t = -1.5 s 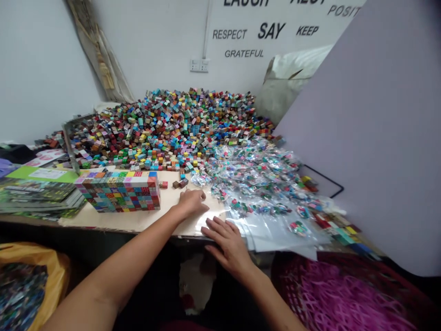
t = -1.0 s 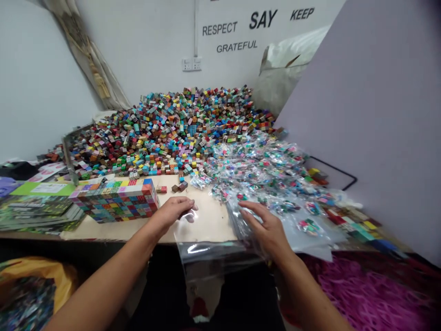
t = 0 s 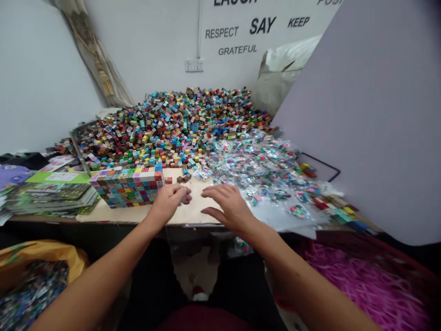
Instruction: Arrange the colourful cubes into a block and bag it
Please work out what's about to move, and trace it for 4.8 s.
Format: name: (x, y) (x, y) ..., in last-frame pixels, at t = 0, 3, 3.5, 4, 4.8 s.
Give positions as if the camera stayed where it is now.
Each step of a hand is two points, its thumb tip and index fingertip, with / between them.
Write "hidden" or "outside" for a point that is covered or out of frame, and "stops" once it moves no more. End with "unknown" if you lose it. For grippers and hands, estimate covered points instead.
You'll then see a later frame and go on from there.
large clear plastic bag: (200, 241) hidden hidden (293, 198) (265, 195)

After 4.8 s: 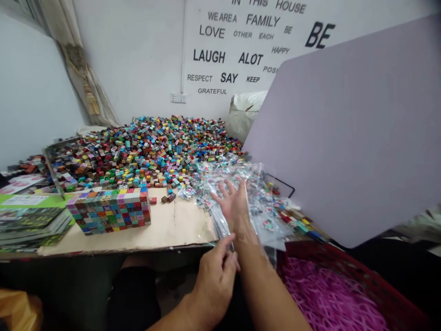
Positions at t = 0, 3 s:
large clear plastic bag: (243, 211) (240, 228)
left hand: (231, 254)/(235, 236) (192, 247)/(201, 238)
right hand: (246, 179)/(243, 176) (234, 197)/(248, 185)

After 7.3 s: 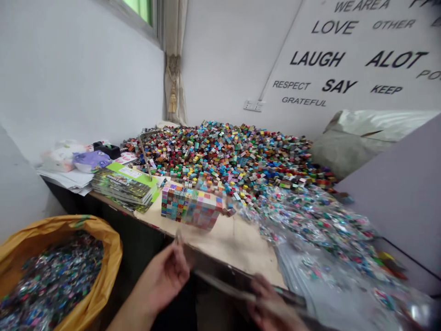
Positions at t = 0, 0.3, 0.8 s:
large clear plastic bag: (233, 248) (259, 162) (228, 163)
left hand: (177, 247)/(180, 242) (190, 187)/(193, 180) (181, 182)/(184, 177)
right hand: (257, 283)/(259, 264) (246, 213)/(251, 205) (227, 205)/(229, 202)

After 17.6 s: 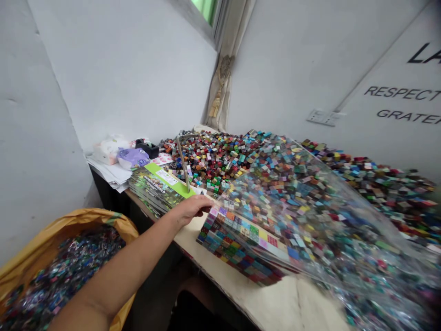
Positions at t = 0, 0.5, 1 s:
left hand: (216, 204)/(211, 206) (216, 207)/(206, 209) (208, 206)/(201, 197)

